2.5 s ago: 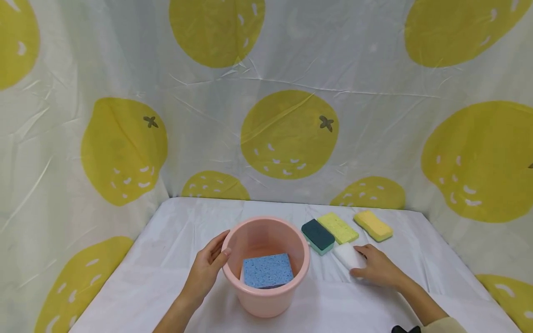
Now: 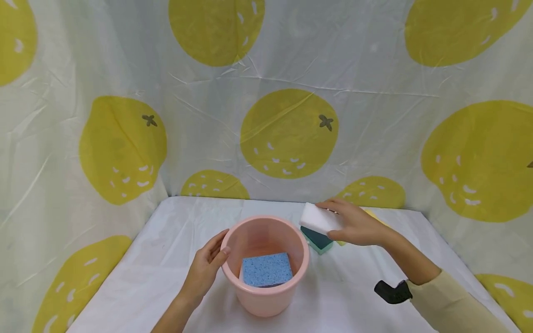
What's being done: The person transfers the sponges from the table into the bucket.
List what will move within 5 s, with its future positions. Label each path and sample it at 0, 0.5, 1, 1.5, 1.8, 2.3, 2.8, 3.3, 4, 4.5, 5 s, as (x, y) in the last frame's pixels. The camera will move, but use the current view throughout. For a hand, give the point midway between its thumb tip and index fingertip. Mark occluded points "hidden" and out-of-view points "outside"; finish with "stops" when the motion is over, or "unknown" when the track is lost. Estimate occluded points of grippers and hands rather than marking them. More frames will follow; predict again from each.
white sponge: (321, 220) (295, 222) (276, 225) (266, 231) (262, 259) stops
right hand: (327, 221) (300, 222) (282, 226) (272, 231) (273, 226) (288, 222) (311, 212) (332, 208) (353, 208) (369, 215) (380, 225)

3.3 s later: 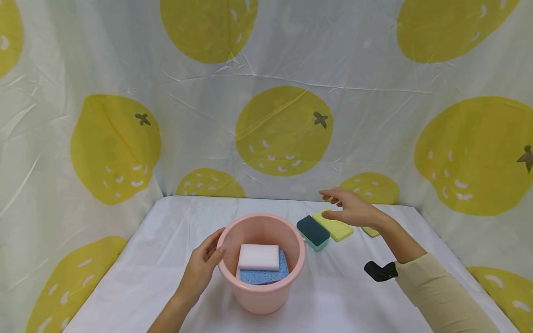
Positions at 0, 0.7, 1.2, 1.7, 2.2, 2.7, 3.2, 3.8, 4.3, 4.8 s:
golden yellow wavy sponge: (371, 230) (371, 230) (371, 230) (361, 219) (361, 218) (363, 220) (363, 218) (364, 215) (358, 209) (347, 204)
right hand: (327, 205) (348, 205) (364, 211) (375, 221) (380, 223) (380, 222) (379, 220) (381, 219) (375, 211) (364, 204)

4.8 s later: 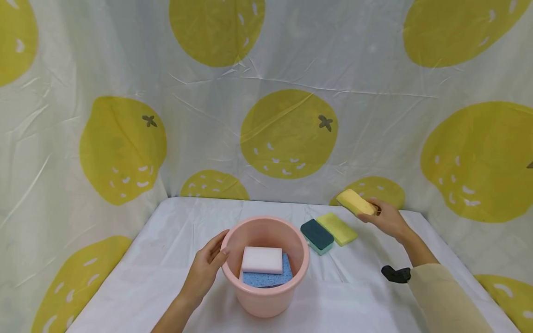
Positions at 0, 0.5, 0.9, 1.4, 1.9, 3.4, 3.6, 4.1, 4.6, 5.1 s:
golden yellow wavy sponge: (356, 204) (344, 200) (332, 198) (310, 202) (296, 211) (267, 231) (265, 232) (268, 256) stops
right hand: (369, 208) (356, 204) (344, 201) (324, 206) (308, 214) (280, 234) (278, 233) (282, 228) (294, 223) (308, 218)

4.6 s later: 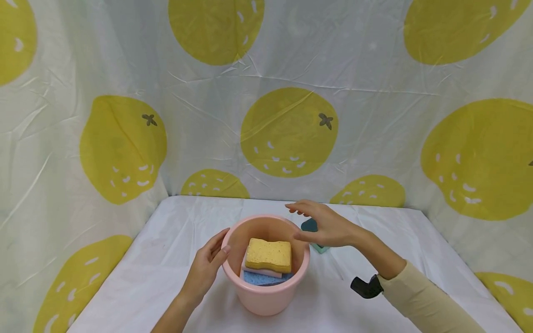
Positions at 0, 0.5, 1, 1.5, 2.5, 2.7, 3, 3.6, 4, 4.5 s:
right hand: (295, 222) (309, 217) (320, 214) (335, 212) (348, 216) (347, 221) (348, 227) (348, 230) (348, 230) (350, 226)

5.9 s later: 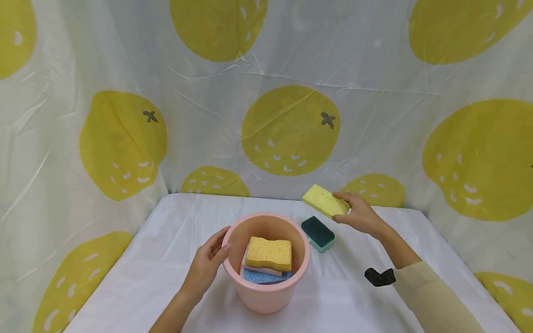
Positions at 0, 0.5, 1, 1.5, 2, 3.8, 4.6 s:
pale lemon-yellow flat sponge: (326, 203) (308, 204) (290, 212) (274, 223) (268, 227) (267, 248) (267, 248)
right hand: (339, 206) (323, 208) (304, 215) (289, 223) (283, 228) (311, 214) (326, 220)

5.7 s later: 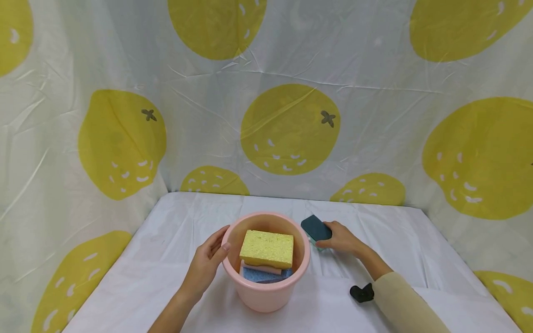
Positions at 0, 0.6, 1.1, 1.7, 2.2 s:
dark green scouring sponge: (316, 230) (319, 229) (323, 219) (323, 204) hidden
right hand: (325, 235) (327, 231) (331, 222) (331, 210) unknown

